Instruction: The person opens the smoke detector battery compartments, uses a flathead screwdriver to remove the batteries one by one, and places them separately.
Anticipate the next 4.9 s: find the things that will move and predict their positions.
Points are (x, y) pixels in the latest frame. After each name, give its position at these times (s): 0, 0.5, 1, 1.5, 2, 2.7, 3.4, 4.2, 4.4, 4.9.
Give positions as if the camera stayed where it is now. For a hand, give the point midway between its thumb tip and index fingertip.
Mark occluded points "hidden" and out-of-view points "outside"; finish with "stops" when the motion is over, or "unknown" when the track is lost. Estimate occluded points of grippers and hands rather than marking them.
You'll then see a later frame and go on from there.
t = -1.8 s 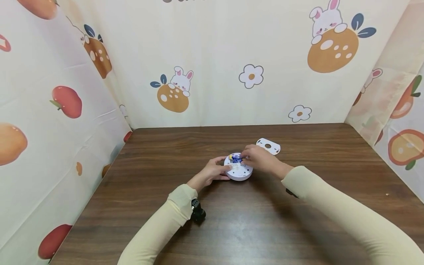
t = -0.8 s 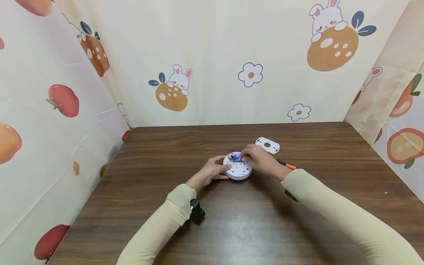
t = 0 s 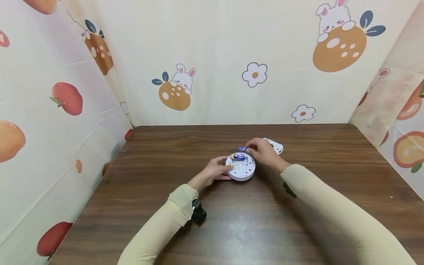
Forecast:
blue and yellow battery: (238, 157) (238, 157) (238, 157) (238, 157) (238, 157) (238, 157) (239, 151) (245, 137) (245, 138) (245, 141)
right hand: (247, 149) (247, 147) (246, 147) (247, 146) (245, 151) (238, 159) (239, 154) (246, 140) stops

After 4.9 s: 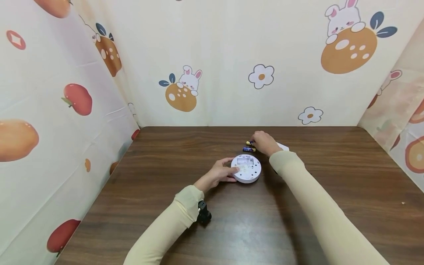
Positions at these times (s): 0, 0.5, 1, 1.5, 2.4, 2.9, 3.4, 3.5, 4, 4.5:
white oval cover plate: (283, 147) (283, 147) (283, 147) (275, 148) (274, 146) (257, 163) (250, 170) stops
right hand: (253, 144) (253, 144) (268, 142) (277, 151) (273, 148) (253, 163) (247, 171) stops

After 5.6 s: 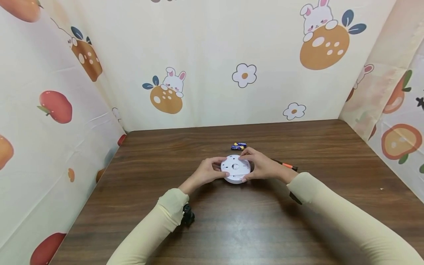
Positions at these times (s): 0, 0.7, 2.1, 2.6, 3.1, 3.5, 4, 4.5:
left hand: (229, 167) (228, 166) (226, 165) (227, 159) (228, 158) (229, 160) (230, 163) (230, 166)
right hand: (240, 171) (240, 172) (244, 163) (243, 161) (243, 157) (243, 159) (243, 163) (242, 166)

